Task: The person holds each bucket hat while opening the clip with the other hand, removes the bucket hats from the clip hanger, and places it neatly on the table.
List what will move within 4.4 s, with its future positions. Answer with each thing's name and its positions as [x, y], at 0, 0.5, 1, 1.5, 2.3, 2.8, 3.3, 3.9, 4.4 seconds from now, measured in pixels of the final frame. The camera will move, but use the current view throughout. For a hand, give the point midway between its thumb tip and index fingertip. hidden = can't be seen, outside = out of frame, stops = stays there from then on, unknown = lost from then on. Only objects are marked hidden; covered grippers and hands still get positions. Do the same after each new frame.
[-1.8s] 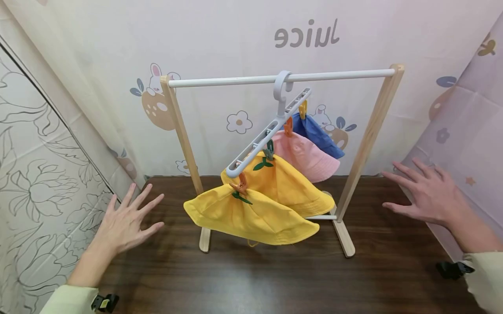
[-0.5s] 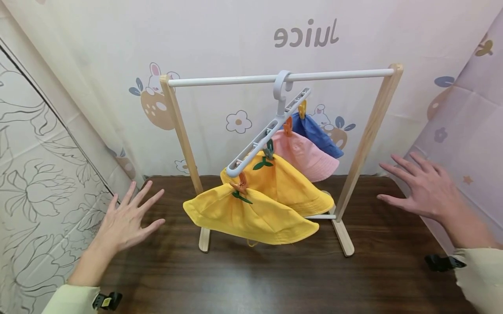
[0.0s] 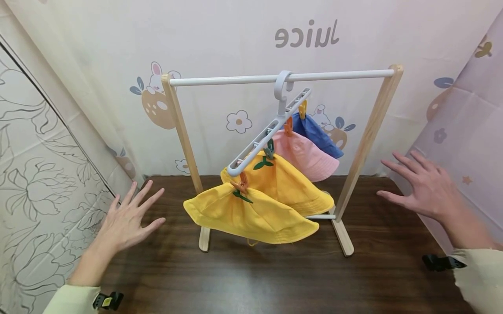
left hand: [171, 204] [172, 203] [174, 199] [178, 197] [183, 191] [185, 192] [185, 194] [187, 195] [189, 195]
right hand: [389, 179] [392, 173] [388, 170] [388, 170] [389, 168] [389, 167] [386, 169] [384, 171] [380, 172]

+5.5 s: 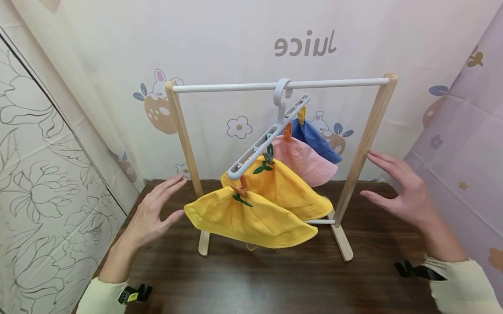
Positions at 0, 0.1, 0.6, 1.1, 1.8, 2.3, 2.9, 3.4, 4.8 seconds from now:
left hand: [190, 198] [190, 198] [191, 198] [195, 198] [198, 200] [197, 198] [199, 198] [201, 197] [212, 198]
right hand: [377, 176] [377, 176] [371, 180] [368, 181] [361, 184] [357, 181] [346, 179] [340, 183] [327, 184]

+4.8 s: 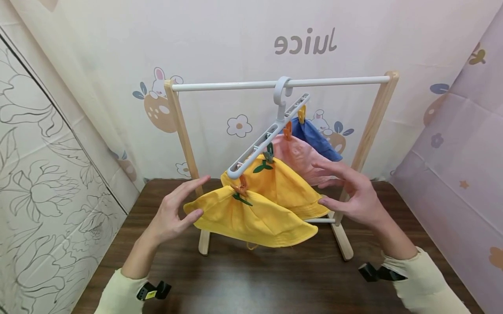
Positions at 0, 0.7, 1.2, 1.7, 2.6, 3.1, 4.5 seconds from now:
left hand: [212, 197] [217, 199] [221, 199] [223, 200] [225, 202] stops
right hand: [327, 183] [320, 187] [317, 188] [315, 191] [310, 197] [305, 201] [291, 200]

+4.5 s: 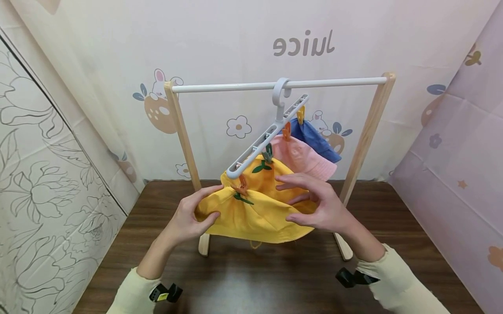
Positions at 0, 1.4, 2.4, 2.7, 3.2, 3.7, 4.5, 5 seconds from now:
right hand: [290, 200] [280, 198] [271, 187] [267, 186] [262, 186] [258, 185] [249, 184] [244, 187]

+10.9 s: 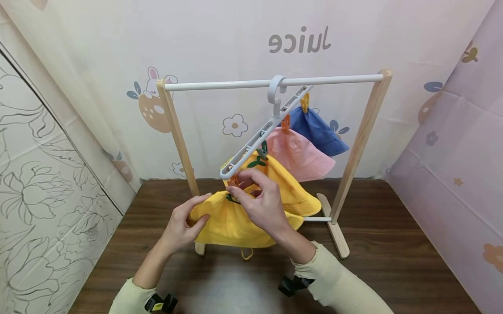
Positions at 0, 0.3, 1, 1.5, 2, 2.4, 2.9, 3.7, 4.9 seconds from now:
yellow bucket hat with green sprout: [240, 222] [240, 222] [238, 223] [236, 224] [234, 224] [233, 225] [228, 228] [220, 231] [219, 232]
left hand: [216, 209] [216, 210] [214, 212] [212, 213] [210, 214] [209, 216] [206, 218] [197, 221] [196, 224]

